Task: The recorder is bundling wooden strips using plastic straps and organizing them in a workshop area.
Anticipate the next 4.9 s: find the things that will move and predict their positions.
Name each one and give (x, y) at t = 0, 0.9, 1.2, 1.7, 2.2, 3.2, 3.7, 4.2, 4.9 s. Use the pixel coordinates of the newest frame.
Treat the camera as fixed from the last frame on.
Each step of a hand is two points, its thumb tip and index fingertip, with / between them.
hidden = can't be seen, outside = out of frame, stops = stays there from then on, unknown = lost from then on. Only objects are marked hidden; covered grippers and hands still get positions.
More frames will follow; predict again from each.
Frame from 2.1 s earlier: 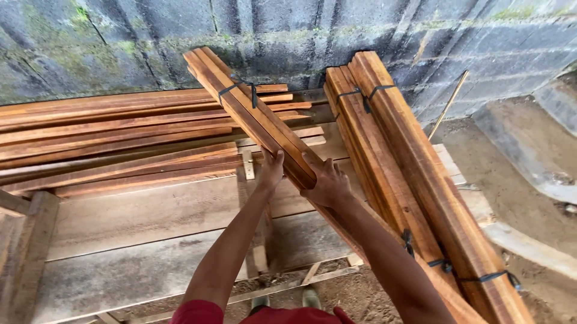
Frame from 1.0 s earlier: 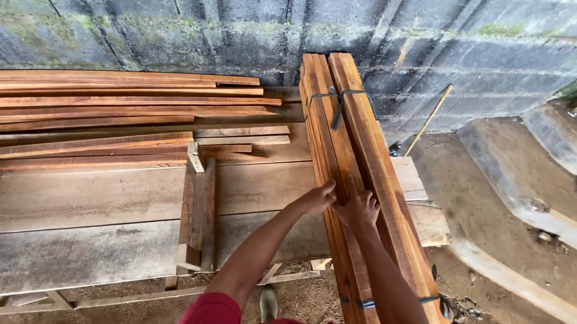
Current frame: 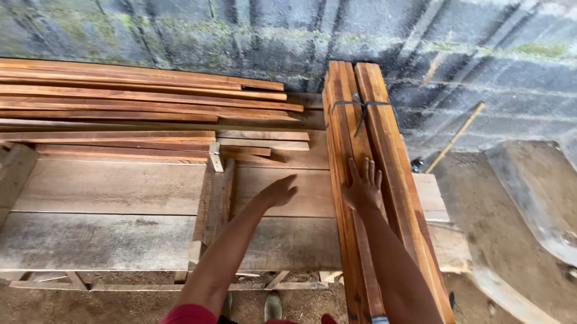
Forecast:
strapped bundle of wooden strips: (359, 189) (374, 170) stops
U-shaped wooden jig: (213, 209) (216, 206) (220, 209) (213, 210) (243, 198) stops
left hand: (295, 188)/(294, 176) (191, 232)/(204, 214) (126, 227)/(136, 215) (65, 212)/(73, 200) (33, 182)/(43, 173) (76, 88)/(71, 62) (80, 78)/(70, 72) (84, 82)/(75, 67) (86, 89)/(80, 81)
right hand: (343, 184)/(351, 160) (260, 185)/(274, 170) (193, 188)/(205, 173) (144, 176)/(158, 160) (150, 155)/(156, 142) (147, 79)/(152, 60) (149, 78)/(160, 76) (140, 81)/(153, 69) (146, 88)/(164, 87)

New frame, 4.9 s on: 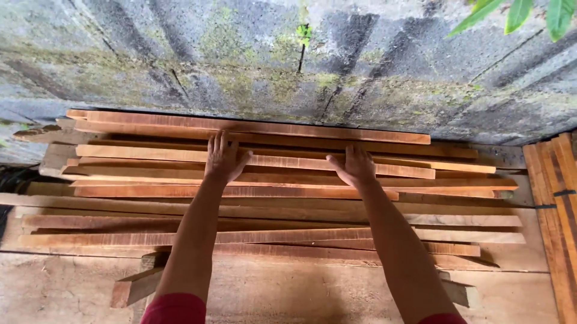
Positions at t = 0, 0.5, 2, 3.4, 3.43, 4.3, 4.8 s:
long orange wooden strip: hidden hidden (291, 217) (297, 279) (299, 285) outside outside
left hand: (250, 155)/(237, 142) (244, 167)/(237, 156) (233, 228)/(225, 207) (222, 292)/(196, 272) (221, 297)/(193, 277) outside outside
right hand: (330, 160)/(348, 153) (331, 184)/(344, 171) (340, 230)/(356, 211) (390, 277)/(408, 276) (390, 283)/(412, 283) outside outside

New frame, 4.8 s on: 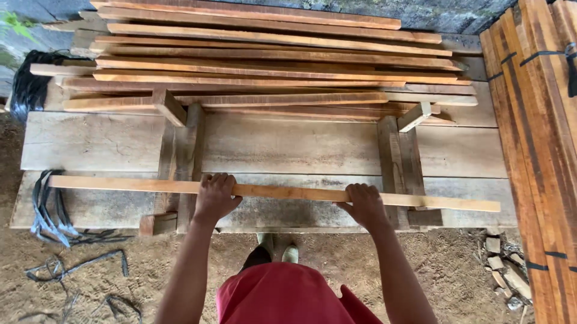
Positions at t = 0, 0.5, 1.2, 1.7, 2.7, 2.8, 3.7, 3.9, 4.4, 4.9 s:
long orange wooden strip: (275, 192) (287, 203) (288, 211) (286, 212) stops
left hand: (237, 194)/(231, 187) (236, 197)/(234, 193) (289, 210)/(287, 201) (231, 203)/(219, 203) (235, 205)/(224, 194) (234, 204)/(224, 194) (229, 207)/(221, 192) (229, 207)/(221, 192) (292, 206)/(288, 204) (226, 192)/(218, 201)
right hand: (338, 205)/(349, 193) (334, 212)/(345, 202) (289, 206)/(294, 203) (360, 204)/(373, 211) (353, 207)/(359, 195) (354, 208)/(359, 196) (349, 210)/(360, 196) (348, 212)/(360, 198) (299, 210)/(304, 205) (361, 199)/(371, 210)

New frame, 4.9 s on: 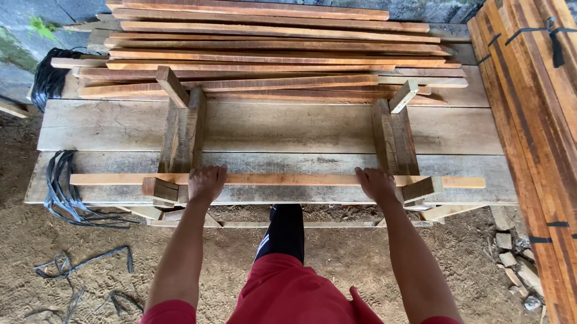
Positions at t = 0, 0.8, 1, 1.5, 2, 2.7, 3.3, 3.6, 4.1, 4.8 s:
long orange wooden strip: hidden hidden hidden hidden (281, 63) (277, 63) (281, 39) (284, 58) (273, 88) (283, 167)
left hand: (225, 169)/(218, 178) (223, 167)/(220, 178) (223, 167)/(221, 178) (227, 161)/(222, 160) (227, 77)/(227, 75) (228, 65)/(222, 52) (231, 42)/(213, 26) (223, 70)/(204, 49) (220, 100)/(205, 77) (228, 175)/(223, 158)
right hand: (357, 171)/(367, 185) (360, 160)/(366, 167) (359, 159)/(365, 166) (359, 148)/(364, 151) (344, 78)/(347, 72) (331, 75)/(339, 59) (353, 51)/(369, 37) (359, 66)/(379, 47) (357, 94)/(368, 76) (352, 175)/(359, 161)

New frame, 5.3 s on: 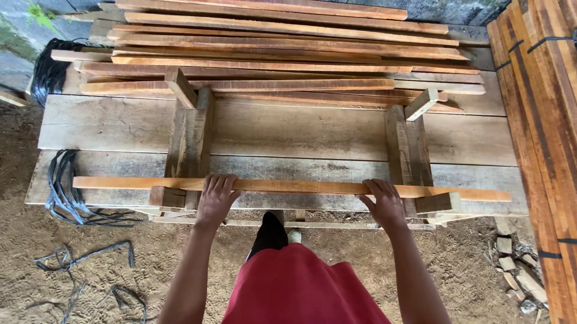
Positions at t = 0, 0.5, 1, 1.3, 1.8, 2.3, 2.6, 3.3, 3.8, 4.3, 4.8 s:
long orange wooden strip: (292, 186) (290, 184) (289, 185) (292, 184) (288, 167) (289, 183) stops
left hand: (241, 193)/(236, 178) (220, 187)/(214, 175) (223, 192)/(222, 176) (212, 190)/(215, 176) (217, 175)/(204, 154) (211, 191)/(213, 174) (230, 190)/(229, 181) (224, 190)/(224, 175) (223, 192)/(221, 178) (209, 150)/(174, 129) (210, 142)/(178, 119)
right hand: (359, 197)/(365, 182) (370, 194)/(376, 183) (369, 198)/(369, 183) (377, 198)/(377, 184) (374, 184)/(383, 167) (385, 196)/(384, 182) (370, 195)/(370, 182) (376, 192)/(376, 178) (380, 193)/(381, 181) (390, 162)/(412, 139) (391, 165)/(410, 142)

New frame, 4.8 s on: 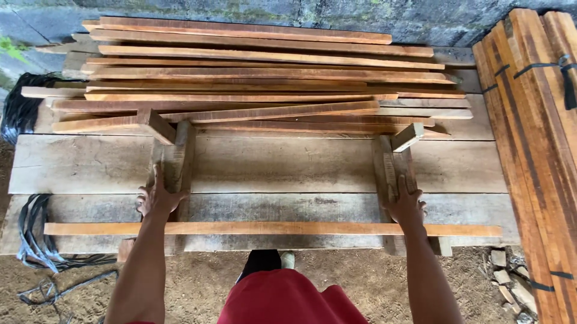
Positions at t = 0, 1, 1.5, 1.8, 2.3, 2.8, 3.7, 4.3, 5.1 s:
long orange wooden strip: (275, 89) (275, 89) (275, 89) (275, 89) (275, 89) (275, 89) (273, 79) (273, 79) (271, 68)
left hand: (191, 187)/(155, 163) (213, 209)/(204, 222) (210, 213)/(203, 222) (206, 199)/(203, 207) (216, 208)/(214, 210) (217, 155)/(212, 156) (217, 94)/(212, 86) (223, 87)/(212, 89) (227, 73)/(217, 79)
right hand: (382, 204)/(401, 179) (370, 212)/(377, 224) (367, 216)/(375, 224) (372, 199)/(377, 213) (368, 213)/(379, 211) (354, 158)/(363, 160) (327, 88)/(332, 82) (327, 72)/(333, 85) (327, 67)/(337, 79)

